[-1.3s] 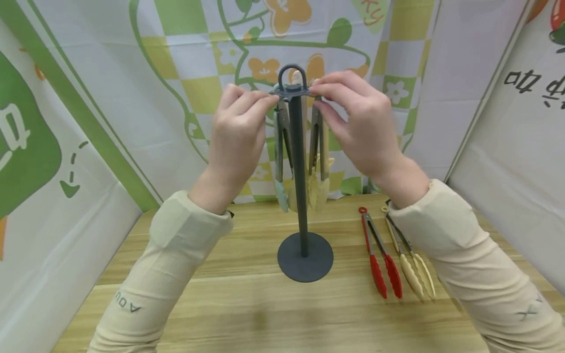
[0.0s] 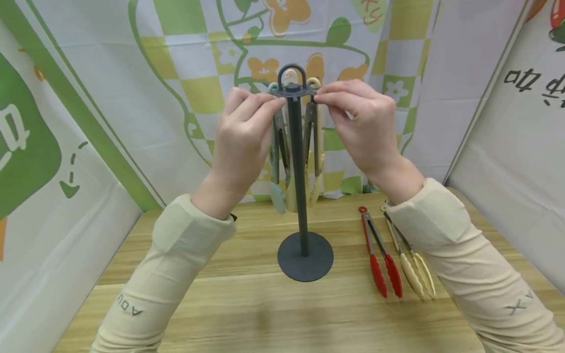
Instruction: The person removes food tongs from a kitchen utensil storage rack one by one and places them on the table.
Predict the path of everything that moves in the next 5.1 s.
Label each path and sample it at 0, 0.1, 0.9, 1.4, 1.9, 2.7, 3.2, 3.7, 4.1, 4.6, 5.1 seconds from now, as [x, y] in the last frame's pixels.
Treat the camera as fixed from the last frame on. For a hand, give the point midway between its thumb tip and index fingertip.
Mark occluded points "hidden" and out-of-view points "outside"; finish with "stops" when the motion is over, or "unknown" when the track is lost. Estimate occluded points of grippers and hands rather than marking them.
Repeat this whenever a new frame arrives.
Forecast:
left hand: [270, 102] [270, 102] [253, 108] [260, 128] [268, 138] [272, 144] [271, 146] [271, 149] [275, 159] stops

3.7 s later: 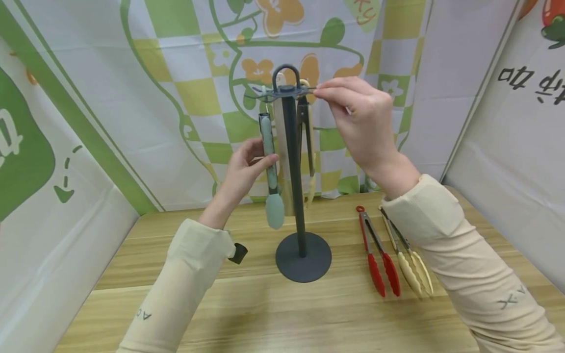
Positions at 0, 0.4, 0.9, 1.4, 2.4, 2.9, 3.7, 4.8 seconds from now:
mint green tongs: [270, 162] [272, 161] [272, 160] [272, 155] [266, 153] [258, 161] [251, 181] [237, 213]
left hand: [267, 151] [270, 160] [271, 165] [271, 161] [264, 155] [257, 162] [249, 179] [235, 208]

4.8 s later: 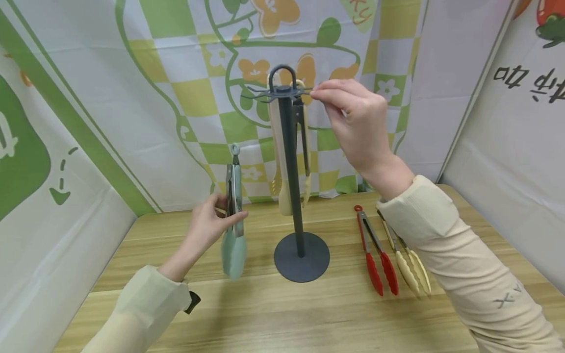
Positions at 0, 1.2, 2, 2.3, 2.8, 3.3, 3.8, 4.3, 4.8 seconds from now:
mint green tongs: [234, 214] [229, 250] [232, 256] [233, 257] [234, 259] [235, 262] [238, 262] [239, 263] [238, 271]
left hand: [233, 208] [226, 233] [229, 243] [230, 246] [231, 250] [234, 252] [236, 252] [236, 253] [236, 234]

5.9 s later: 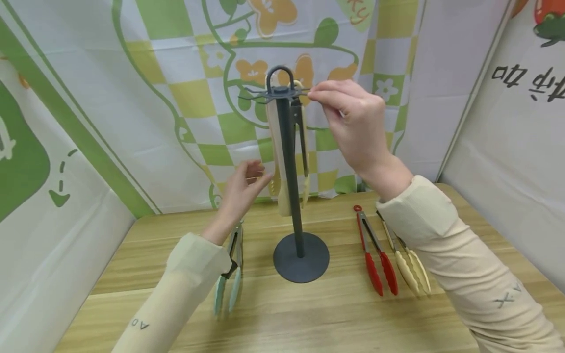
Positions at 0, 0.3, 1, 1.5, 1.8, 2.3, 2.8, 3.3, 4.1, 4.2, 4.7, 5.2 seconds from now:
beige plastic tongs: [278, 151] [278, 151] [278, 152] [274, 151] [272, 151] [270, 151] [267, 153] [264, 154] [258, 150] [256, 150] [243, 162] [233, 178]
left hand: [260, 168] [266, 161] [273, 158] [271, 158] [270, 158] [268, 162] [265, 164] [262, 167] [258, 161] [256, 161] [243, 169] [231, 183]

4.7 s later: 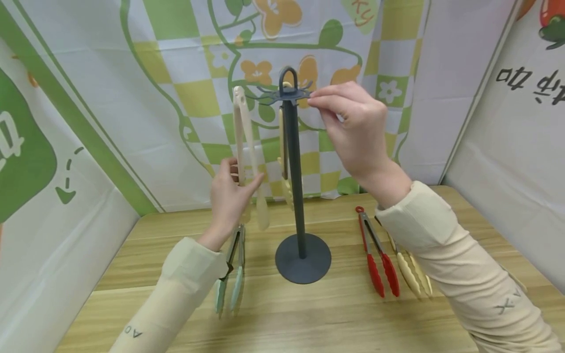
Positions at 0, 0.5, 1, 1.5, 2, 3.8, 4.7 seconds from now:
beige plastic tongs: [247, 162] [238, 177] [227, 195] [214, 215] [203, 238] [207, 265] [207, 268]
left hand: [247, 169] [235, 183] [223, 197] [211, 211] [203, 230] [206, 258] [207, 262]

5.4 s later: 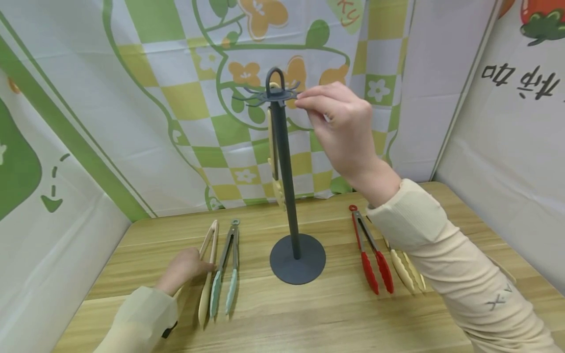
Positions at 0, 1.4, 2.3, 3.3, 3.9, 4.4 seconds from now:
beige plastic tongs: [201, 273] [202, 308] stops
left hand: [203, 266] [249, 188] [262, 165] [277, 162] [266, 165] [264, 164]

